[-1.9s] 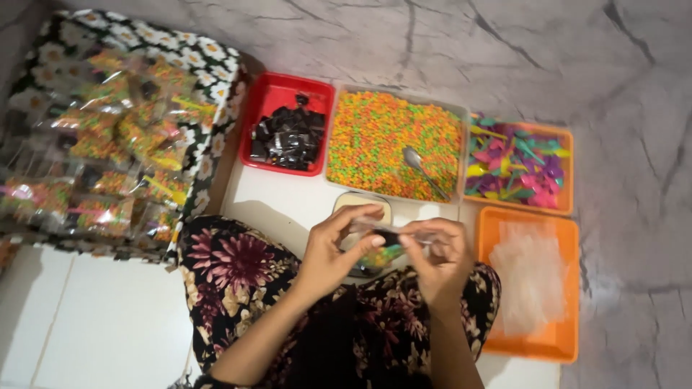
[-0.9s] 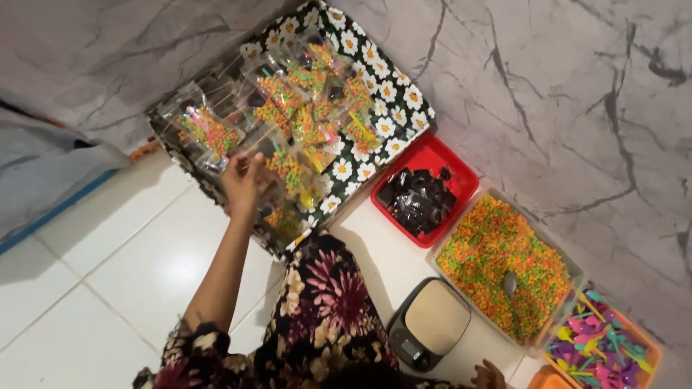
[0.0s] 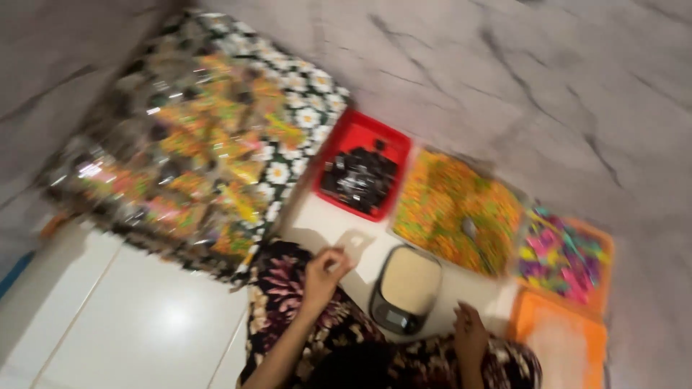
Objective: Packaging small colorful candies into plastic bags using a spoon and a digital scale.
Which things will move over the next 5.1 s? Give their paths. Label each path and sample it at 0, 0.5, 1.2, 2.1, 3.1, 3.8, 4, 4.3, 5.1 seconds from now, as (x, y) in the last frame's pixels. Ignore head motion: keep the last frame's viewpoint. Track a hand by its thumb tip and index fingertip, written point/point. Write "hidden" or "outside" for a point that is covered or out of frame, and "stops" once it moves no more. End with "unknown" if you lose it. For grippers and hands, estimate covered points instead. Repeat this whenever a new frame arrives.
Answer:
clear plastic zip bag: hidden hidden hidden outside (489, 342) (480, 343) (481, 345) (466, 349) (449, 351)
left hand: (352, 267)/(343, 267) (358, 278)/(351, 276) (364, 284)/(363, 266) (360, 286)/(363, 262) (490, 343)/(493, 307) (481, 343)/(483, 319) (467, 363)/(488, 308) (439, 351)/(461, 330) (463, 375)/(474, 330)
right hand: (460, 316)/(461, 304) (538, 359)/(547, 351) (556, 377)/(580, 372) outside (497, 354)/(511, 336) (498, 349)/(507, 351) (506, 349)/(513, 358) (494, 349)/(499, 353) (473, 365)/(470, 355)

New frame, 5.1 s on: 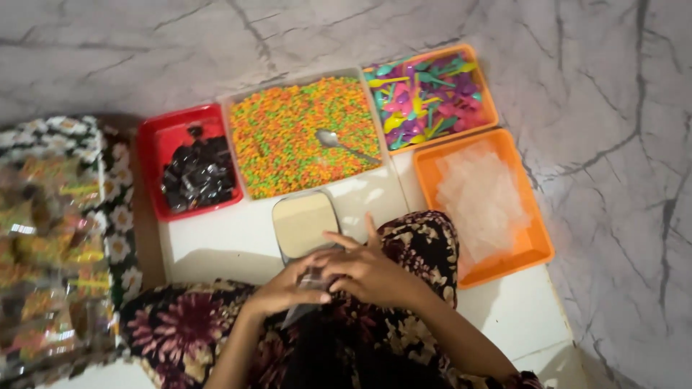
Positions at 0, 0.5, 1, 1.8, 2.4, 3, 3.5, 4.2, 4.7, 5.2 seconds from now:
clear plastic zip bag: (310, 292) (301, 244) (335, 212) (334, 204) (315, 223) (327, 218) (319, 247) (282, 291) (255, 262) (249, 241)
small yellow plastic spoon: hidden hidden hidden hidden hidden (434, 108) (369, 211) (300, 237) (255, 255) (249, 236)
left hand: (335, 302)/(340, 252) (317, 256)/(310, 226) (356, 228)/(343, 193) (353, 220)/(342, 179) (333, 240)/(320, 203) (343, 234)/(330, 197) (339, 262)/(335, 225) (306, 302)/(315, 271) (273, 261)/(261, 237) (267, 242)/(256, 218)
right hand: (327, 291)/(330, 282) (372, 206)/(360, 191) (408, 105)/(413, 94) (405, 138)/(425, 111) (418, 120)/(423, 122) (423, 120)/(449, 96) (402, 203)/(402, 192) (286, 280)/(277, 286) (370, 166)/(368, 164) (358, 164)/(358, 163)

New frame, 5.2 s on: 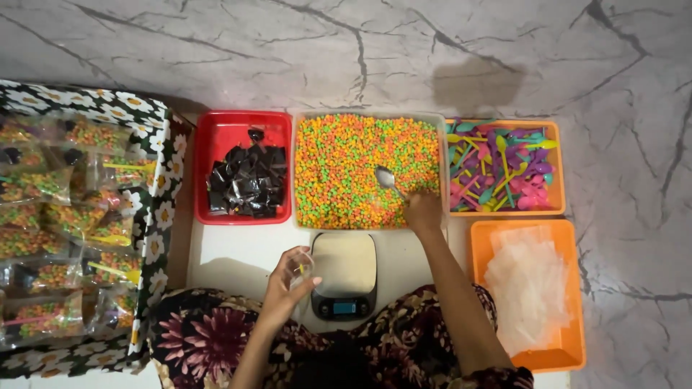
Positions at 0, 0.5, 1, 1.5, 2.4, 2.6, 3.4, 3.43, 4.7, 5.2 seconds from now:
clear plastic zip bag: (299, 274) (287, 280) (285, 290) (319, 264) (372, 196) (358, 200) (366, 201) (364, 199) (335, 197) (342, 198)
small yellow plastic spoon: (301, 269) (287, 276) (287, 283) (314, 261) hidden hidden hidden hidden hidden hidden
metal spoon: (397, 188) (403, 189) (433, 142) (396, 183) (405, 192) (441, 190) (408, 204) (409, 203) (430, 182) (413, 183)
left hand: (319, 281)/(310, 250) (307, 287)/(292, 253) (306, 296)/(290, 262) (341, 274)/(325, 237) (383, 218)/(368, 177) (369, 218)/(356, 181) (375, 208)/(372, 169) (375, 207)/(369, 167) (366, 210)/(336, 169) (366, 215)/(339, 171)
right hand: (411, 205)/(410, 203) (423, 197)/(418, 196) (446, 144)/(443, 140) (420, 182)/(414, 182) (423, 184)/(421, 160) (469, 194)/(472, 176) (434, 199)/(437, 193) (438, 197)/(441, 191) (449, 189)/(445, 180) (451, 176)/(450, 167)

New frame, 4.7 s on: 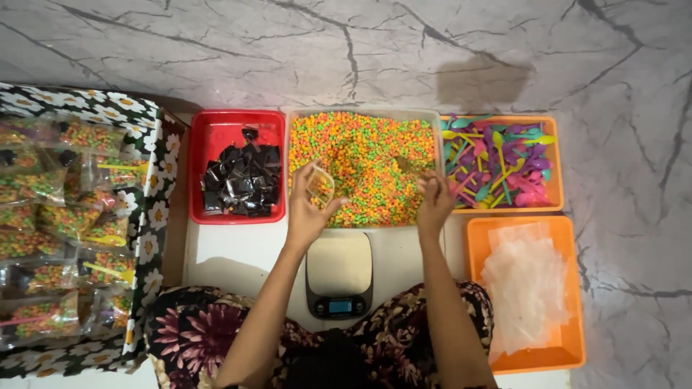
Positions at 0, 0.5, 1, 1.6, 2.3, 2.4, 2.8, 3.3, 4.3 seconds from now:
clear plastic zip bag: (319, 187) (327, 188) (357, 183) (356, 190) (333, 185) (338, 182) (351, 179) (349, 192) (356, 239)
metal spoon: (417, 173) (401, 174) (386, 177) (421, 199) (401, 186) (402, 177) (409, 171) (404, 197) hidden
left hand: (350, 200)/(320, 159) (350, 206)/(323, 161) (372, 201)/(350, 155) (360, 181)/(342, 143) (352, 200)/(333, 161) (353, 201)/(337, 160) (368, 193)/(352, 153) (362, 204)/(356, 176) (348, 237)/(357, 197)
right hand: (436, 180)/(432, 171) (437, 167)/(437, 158) (417, 172)/(415, 151) (442, 198)/(445, 185) (446, 182)/(447, 172) (453, 172)/(454, 160) (458, 173)/(460, 159) (430, 210)/(438, 199) (373, 242)/(371, 218)

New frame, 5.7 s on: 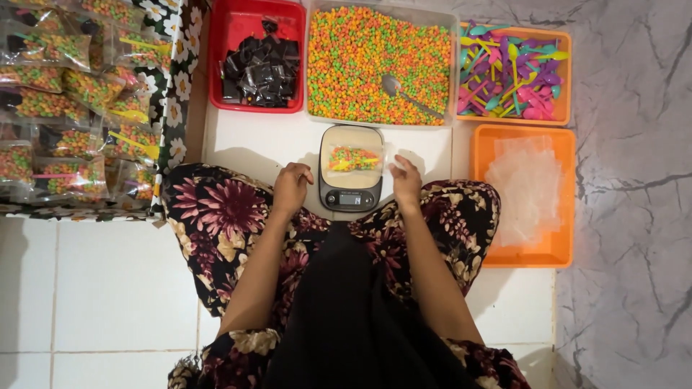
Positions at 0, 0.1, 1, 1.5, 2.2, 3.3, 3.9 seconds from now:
clear plastic zip bag: (356, 159) (356, 159) (356, 159) (352, 151) (287, 73) (292, 85) (335, 108)
small dark chocolate sachet: hidden hidden hidden hidden (226, 79) (275, 64) (335, 93)
left hand: (304, 178)/(311, 183) (303, 177)/(311, 179) (315, 174)/(311, 180) (295, 170)/(297, 157) (245, 86)/(238, 83) (263, 66)/(261, 61) (326, 101)/(321, 100)
right hand: (391, 164)/(396, 157) (398, 160)/(401, 153) (398, 157)/(402, 154) (377, 156)/(379, 153) (309, 82)/(310, 78) (305, 92)/(302, 91) (350, 112)/(346, 111)

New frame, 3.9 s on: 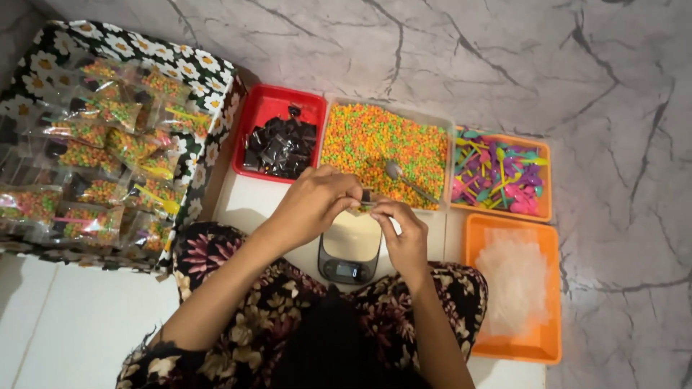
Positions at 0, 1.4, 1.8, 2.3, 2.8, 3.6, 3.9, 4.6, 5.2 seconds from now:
clear plastic zip bag: (363, 209) (350, 225) (340, 220) (334, 218) (333, 219) (360, 231) (376, 253) (375, 252) (367, 272)
small dark chocolate sachet: hidden hidden hidden hidden (279, 159) (372, 225) (385, 249) (377, 258) (366, 284)
left hand: (358, 204)/(354, 203) (291, 151)/(290, 149) (270, 154)/(272, 150) (269, 163)/(271, 154) (270, 163)/(273, 157) (357, 216)/(361, 216) (367, 243)/(367, 242) (363, 257)/(360, 253) (366, 274)/(383, 224)
right hand: (375, 211)/(371, 211) (366, 230)/(364, 229) (359, 230)/(358, 224) (352, 228)/(352, 224) (353, 229)/(352, 224) (375, 240)/(373, 239) (395, 258)/(392, 258) (392, 265)/(386, 267) (384, 284)/(373, 288)

